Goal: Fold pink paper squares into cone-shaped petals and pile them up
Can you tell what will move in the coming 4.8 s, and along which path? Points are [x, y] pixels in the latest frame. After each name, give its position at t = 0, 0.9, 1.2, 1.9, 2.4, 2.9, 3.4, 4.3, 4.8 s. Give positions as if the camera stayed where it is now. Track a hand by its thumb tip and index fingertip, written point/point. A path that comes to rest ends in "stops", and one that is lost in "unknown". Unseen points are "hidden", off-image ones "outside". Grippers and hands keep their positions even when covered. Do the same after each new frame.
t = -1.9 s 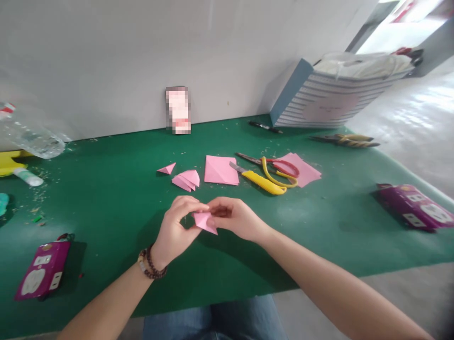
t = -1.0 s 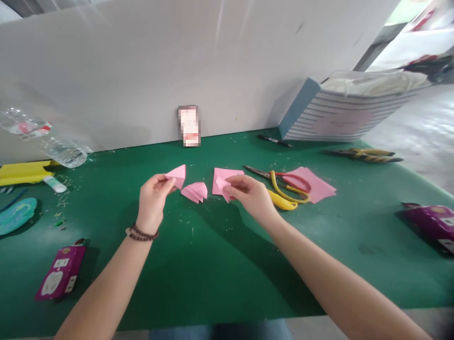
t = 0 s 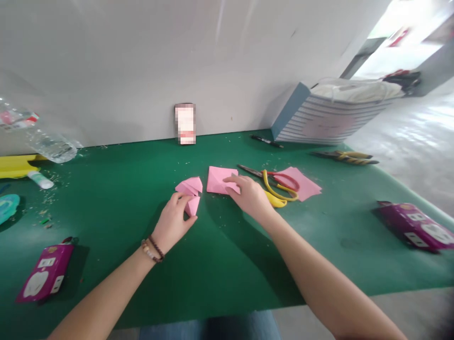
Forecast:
pink paper square: [222, 179] [223, 180] [222, 180] [207, 249] [213, 245] [210, 234] [209, 231] stops
left hand: [192, 215]/[195, 198] [199, 216]/[203, 212] [198, 216]/[200, 206] [193, 263]/[200, 267] [201, 270]/[198, 271] [202, 255]/[214, 249] [206, 256]/[212, 248] [202, 251]/[211, 243] [202, 251]/[211, 242]
right hand: [227, 188]/[220, 182] [231, 185]/[225, 183] [225, 184]/[225, 185] [229, 263]/[220, 262] [224, 245]/[228, 248] [216, 232]/[211, 226] [221, 235]/[218, 239] [223, 231]/[218, 235] [221, 230]/[218, 235]

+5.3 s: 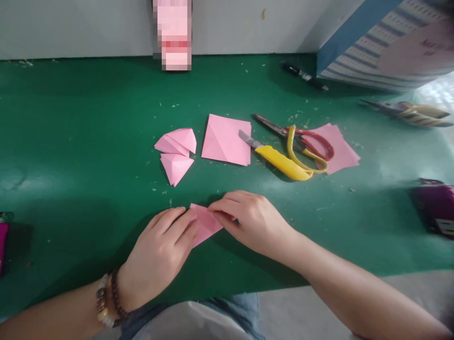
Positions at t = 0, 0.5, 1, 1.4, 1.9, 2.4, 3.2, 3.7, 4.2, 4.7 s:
left hand: [191, 235]/[200, 225] [191, 236]/[199, 226] [191, 235]/[199, 225] [196, 234]/[200, 224] [196, 234]/[200, 223] [195, 235]/[201, 223] [183, 229]/[202, 223] [184, 230]/[196, 226] [185, 231]/[198, 226] [180, 232]/[198, 224]
right hand: [218, 210]/[210, 212] [217, 210]/[210, 211] [218, 209]/[211, 211] [217, 210]/[213, 210] [216, 284]/[208, 288] [237, 264]/[236, 265] [225, 223]/[224, 227] [194, 240]/[194, 245] [180, 251]/[182, 260] [184, 256]/[185, 264]

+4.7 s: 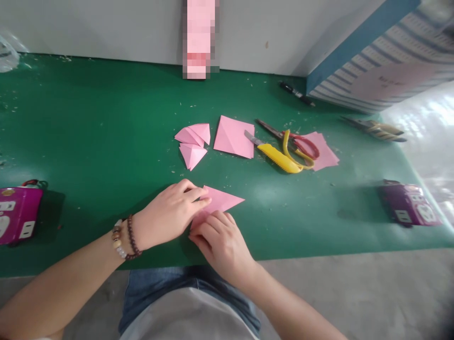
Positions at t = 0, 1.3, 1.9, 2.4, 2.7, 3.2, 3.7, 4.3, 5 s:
pink paper square: [216, 202] [210, 202] [218, 201] [218, 214] [218, 203] stops
left hand: [195, 207]/[210, 202] [188, 206]/[216, 197] [201, 203]/[208, 214] [197, 207]/[210, 219] [215, 220]/[210, 221] [204, 209]/[217, 202] [204, 208]/[217, 202] [204, 208]/[217, 202] [211, 208]/[215, 204]
right hand: [198, 226]/[199, 234] [232, 205]/[233, 206] [253, 218]/[226, 210] [249, 221]/[236, 221] [240, 205]/[234, 205] [231, 194]/[220, 195] [232, 195]/[220, 195] [230, 194]/[219, 194] [239, 196]/[227, 194]

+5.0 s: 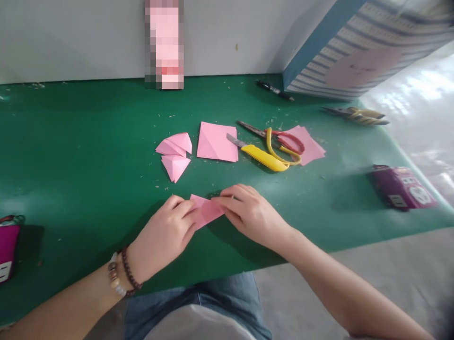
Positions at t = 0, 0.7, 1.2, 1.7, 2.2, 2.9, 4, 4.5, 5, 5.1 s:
pink paper square: [204, 212] [206, 211] [206, 211] [200, 214] [207, 210] [199, 215] [203, 219] [208, 225] [209, 220] [211, 219]
left hand: [199, 221]/[203, 216] [199, 220]/[201, 218] [197, 220]/[203, 215] [186, 218]/[205, 211] [191, 218]/[203, 212] [196, 224]/[204, 216] [185, 215]/[205, 203] [182, 224]/[190, 241] [198, 230]/[199, 234] [199, 226]/[202, 227]
right hand: [226, 205]/[214, 204] [223, 262]/[220, 253] [253, 227]/[255, 222] [211, 217]/[210, 224] [184, 234]/[182, 240] [204, 214]/[200, 215] [231, 213]/[218, 211] [229, 218]/[220, 220] [227, 221]/[219, 207] [223, 226]/[220, 204]

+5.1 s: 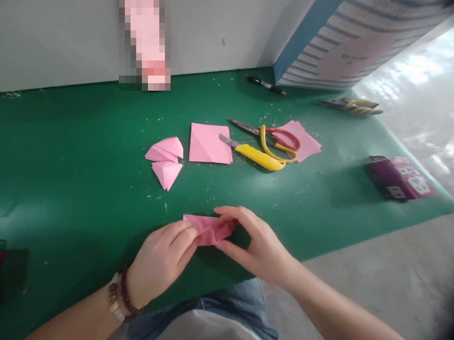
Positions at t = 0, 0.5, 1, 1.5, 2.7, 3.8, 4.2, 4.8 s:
left hand: [195, 238]/[198, 238] [194, 233]/[200, 228] [190, 233]/[203, 224] stops
right hand: [220, 235]/[215, 212] [227, 222]/[218, 222] [227, 225]/[216, 223] [228, 225]/[216, 222] [225, 247]/[213, 255] [228, 236]/[222, 245] [241, 242]/[235, 251] [240, 244]/[234, 251]

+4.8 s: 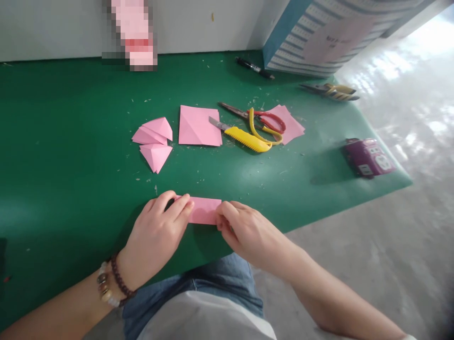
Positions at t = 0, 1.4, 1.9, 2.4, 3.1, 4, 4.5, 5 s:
pink paper square: [201, 211] [188, 211] [184, 210] [183, 212] [191, 210] [188, 206] [196, 211] [204, 218]
left hand: [184, 215]/[194, 205] [178, 211]/[194, 205] [174, 215]/[189, 209] [169, 213]/[188, 208] [184, 215]/[193, 205] [172, 209]/[192, 202] [178, 213]/[193, 196] [186, 217]/[202, 208]
right hand: [229, 220]/[224, 226] [204, 213]/[194, 216] [190, 214]/[189, 213] [173, 221]/[186, 208] [206, 218]/[199, 222] [187, 213]/[184, 216] [222, 207]/[224, 198] [218, 226]/[216, 233]

